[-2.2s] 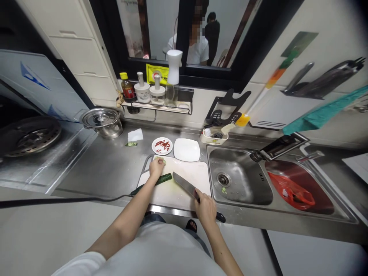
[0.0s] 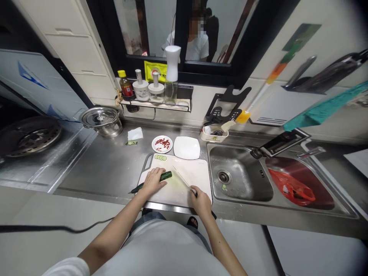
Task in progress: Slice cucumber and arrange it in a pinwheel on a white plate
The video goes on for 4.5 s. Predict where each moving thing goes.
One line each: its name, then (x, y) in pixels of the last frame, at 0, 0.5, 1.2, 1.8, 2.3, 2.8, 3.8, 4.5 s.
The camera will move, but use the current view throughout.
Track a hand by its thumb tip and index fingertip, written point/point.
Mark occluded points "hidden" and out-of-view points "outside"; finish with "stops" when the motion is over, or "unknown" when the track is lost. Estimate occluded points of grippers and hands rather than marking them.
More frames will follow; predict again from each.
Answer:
cleaver with black handle: (186, 184) (181, 180) (175, 177) (174, 179) (176, 181) (174, 178) (175, 182) (174, 182)
left hand: (166, 181)/(166, 172) (168, 176)/(170, 174) stops
right hand: (193, 190)/(191, 187) (184, 188)/(184, 190) (179, 185)/(178, 184) (179, 188)/(178, 186) (182, 189)/(180, 189) (180, 186)/(178, 185) (181, 191)/(178, 190) (180, 191)/(177, 189)

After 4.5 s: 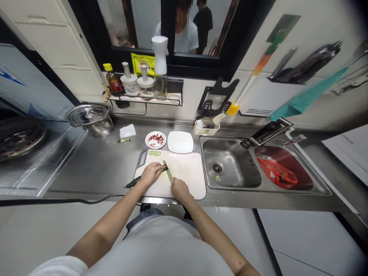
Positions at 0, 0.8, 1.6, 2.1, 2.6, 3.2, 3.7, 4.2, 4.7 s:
cleaver with black handle: (170, 176) (170, 177) (170, 177) (169, 174) (171, 179) (169, 173) (172, 180) (177, 179) (180, 177)
left hand: (163, 169)/(166, 167) (163, 169)/(166, 167) (163, 169)/(166, 168) (163, 169)/(166, 168) (163, 169)/(166, 168) (163, 169)/(166, 168) (163, 170)/(166, 168) (163, 171)/(165, 168) (159, 165)/(160, 161)
right hand: (175, 183)/(173, 182) (176, 186)/(173, 185) (176, 186)/(173, 185) (174, 182)/(172, 181) (176, 188)/(174, 187) (173, 181)/(172, 180) (177, 189)/(175, 188) (183, 187)/(182, 186) (188, 189)/(188, 178)

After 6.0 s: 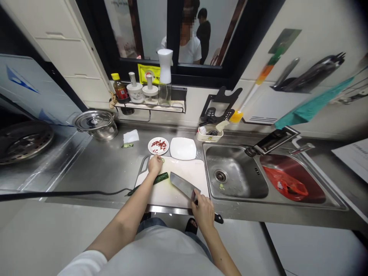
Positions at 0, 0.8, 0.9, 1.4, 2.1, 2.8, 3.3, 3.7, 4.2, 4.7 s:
cleaver with black handle: (186, 188) (186, 189) (186, 189) (183, 187) (177, 181) (173, 180) (174, 186) (172, 181) stops
left hand: (162, 160)/(161, 158) (160, 161)/(161, 160) (159, 162)/(160, 160) (157, 173)/(157, 173) (165, 176)/(167, 175) stops
right hand: (195, 200)/(195, 191) (195, 201)/(194, 191) (195, 200)/(194, 191) (191, 198)/(191, 189) (181, 188)/(180, 190) (178, 189)/(177, 189) (181, 195)/(178, 194) (178, 190)/(176, 189) stops

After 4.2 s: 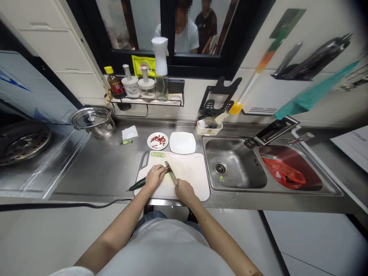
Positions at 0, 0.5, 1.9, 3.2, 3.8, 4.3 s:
right hand: (179, 185)/(177, 184) (178, 184)/(176, 183) (177, 184)/(175, 183) (175, 181)/(174, 180) (177, 186)/(176, 184) (182, 192)/(180, 191)

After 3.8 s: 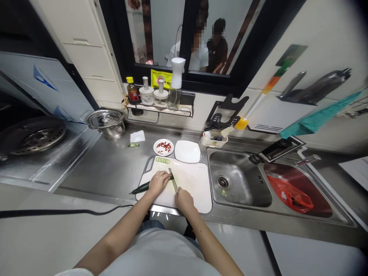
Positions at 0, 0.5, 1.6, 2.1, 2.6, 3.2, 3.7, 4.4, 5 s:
cleaver with black handle: (175, 185) (177, 189) (186, 185) (186, 184) (189, 190) stops
thin cucumber slice: hidden hidden (181, 178) (181, 178) (181, 181) (170, 162) stops
left hand: (169, 177)/(171, 176) (169, 177)/(171, 177) (166, 172)/(168, 170) (171, 169)/(172, 167) (180, 180)/(180, 179) (167, 162)/(168, 160) (167, 161)/(167, 159) (167, 161)/(169, 162) (166, 164)/(167, 163)
right hand: (180, 194)/(178, 192) (183, 201)/(181, 200) (195, 195)/(193, 189) (197, 195)/(195, 183) (198, 198)/(195, 187) (201, 203)/(199, 192) stops

